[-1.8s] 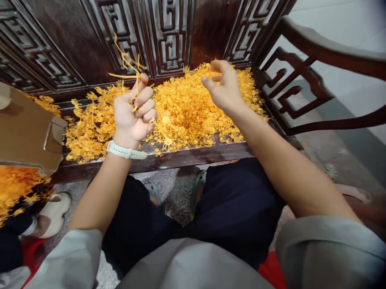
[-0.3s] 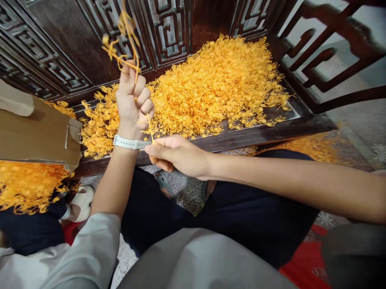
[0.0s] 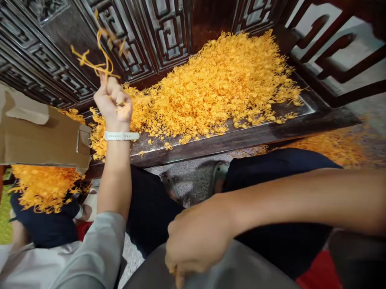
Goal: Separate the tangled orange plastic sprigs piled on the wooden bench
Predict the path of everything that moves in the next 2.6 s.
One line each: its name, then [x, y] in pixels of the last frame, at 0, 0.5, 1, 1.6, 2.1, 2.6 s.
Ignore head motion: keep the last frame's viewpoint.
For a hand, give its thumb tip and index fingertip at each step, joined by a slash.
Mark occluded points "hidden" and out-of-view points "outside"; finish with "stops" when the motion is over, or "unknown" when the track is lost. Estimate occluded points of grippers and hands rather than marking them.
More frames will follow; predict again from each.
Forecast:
orange plastic sprig: [104, 63] [129, 62] [143, 73] [140, 86] [125, 77] [101, 86]
left hand: [98, 83]/[102, 82] [80, 66]/[120, 78] [117, 75]/[140, 83] [124, 91]/[126, 83] [119, 77]/[121, 81] [91, 101]/[91, 104]
right hand: [177, 252]/[187, 254] [177, 82]/[177, 87] [158, 120]/[159, 102] [149, 122]/[159, 127] [162, 52]/[171, 79] [218, 55]/[217, 66]

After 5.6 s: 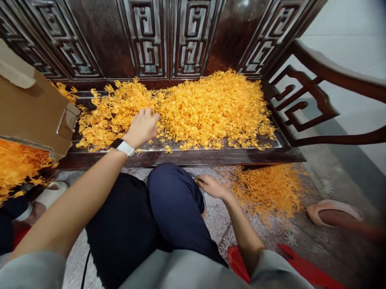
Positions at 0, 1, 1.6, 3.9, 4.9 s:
left hand: [159, 131]/[159, 126] [148, 127]/[146, 122] [146, 125]/[134, 123] [146, 111]/[145, 89] unknown
right hand: [198, 186]/[197, 191] [149, 120]/[152, 121] [184, 109]/[190, 109] [292, 146]/[309, 133] unknown

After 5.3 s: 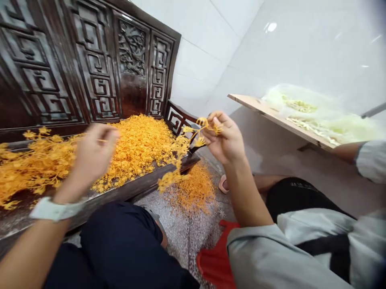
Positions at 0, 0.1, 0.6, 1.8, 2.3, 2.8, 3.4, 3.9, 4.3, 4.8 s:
orange plastic sprig: [188, 143] [173, 140] [158, 147] [85, 126] [100, 133] [97, 134] [117, 139] [106, 122] [54, 117] [101, 115]
left hand: [135, 139]/[134, 139] [154, 147]/[151, 148] [142, 153]/[141, 159] [80, 138]/[90, 135] [91, 140]/[98, 143] [93, 137]/[97, 141] [113, 139]/[113, 147] [109, 140]/[110, 143] [72, 132]/[79, 135] [104, 132]/[109, 137]
right hand: [211, 116]/[211, 119] [196, 122]/[197, 121] [176, 141]/[170, 134] [103, 265]/[110, 277] [111, 170]/[119, 161] [144, 121]/[144, 122] [116, 135]/[118, 142] [121, 146]/[124, 157] [147, 133]/[139, 140] [113, 146]/[112, 153]

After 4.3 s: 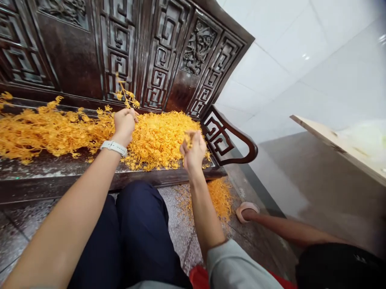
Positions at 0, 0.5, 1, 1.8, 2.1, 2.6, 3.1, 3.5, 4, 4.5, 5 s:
orange plastic sprig: [126, 95] [159, 102] [164, 102] [164, 103] [168, 107] [159, 98] [106, 89] [136, 87] [157, 102] [161, 110] [163, 113]
left hand: [133, 111]/[137, 115] [155, 118]/[158, 124] [158, 115]/[156, 123] [162, 117]/[156, 121] [159, 120]/[157, 125] [154, 111]/[150, 121] [124, 100]/[126, 108] [142, 104]/[141, 115] [149, 120]/[149, 125] [155, 125]/[149, 130] [155, 127]/[150, 132]
right hand: [197, 131]/[185, 135] [161, 133]/[156, 139] [165, 133]/[156, 140] [174, 130]/[155, 141] [180, 130]/[159, 136] [164, 140]/[161, 153] [147, 189]/[146, 206] [178, 116]/[180, 117] [177, 117]/[178, 122] [176, 123]/[178, 125] [170, 116]/[167, 114]

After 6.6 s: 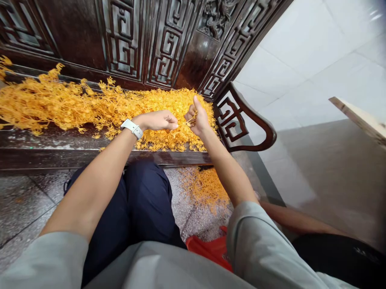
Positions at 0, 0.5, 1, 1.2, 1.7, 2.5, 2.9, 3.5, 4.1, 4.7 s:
orange plastic sprig: [186, 123] [180, 117] [175, 111] [171, 112] hidden hidden hidden hidden hidden hidden
orange plastic sprig: hidden hidden hidden hidden hidden hidden hidden hidden [155, 44] [141, 52]
left hand: [178, 131]/[165, 126] [161, 122]/[150, 121] [165, 119]/[157, 120] [160, 111]/[154, 114] [149, 100]/[151, 104] [155, 106]/[155, 111] [148, 102]/[149, 106] [142, 109]/[143, 116] [166, 64]/[165, 80] [161, 75]/[158, 80]
right hand: [193, 94]/[194, 115] [213, 97]/[208, 113] [195, 92]/[179, 103] [181, 106]/[175, 116] [163, 146]/[168, 156] [165, 129]/[168, 135] [183, 133]/[171, 135] [165, 176]/[166, 183] [172, 130]/[181, 117] [178, 118]/[178, 127]

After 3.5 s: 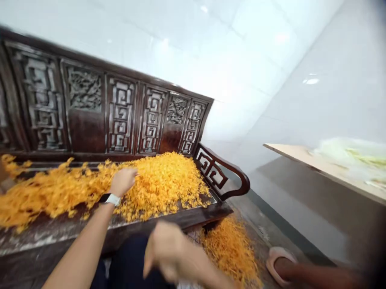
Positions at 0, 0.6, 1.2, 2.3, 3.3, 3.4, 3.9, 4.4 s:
orange plastic sprig: hidden [144, 139] [135, 143] [136, 147] [86, 157] [81, 148] [158, 150] hidden
orange plastic flower cluster: hidden hidden hidden hidden outside [136, 262] [153, 244] [172, 223]
left hand: [137, 173]/[137, 178] [151, 147]/[151, 155] [149, 151]/[147, 155] [140, 154]/[141, 157] [104, 155]/[105, 155] [97, 152]/[98, 153] [169, 171]/[168, 172] [181, 206]/[169, 207]
right hand: [157, 241]/[159, 251] [161, 190]/[168, 175] [164, 179]/[166, 185] [154, 170]/[149, 166] outside [134, 282]/outside [151, 240]/[146, 250] [172, 230]/[172, 233]

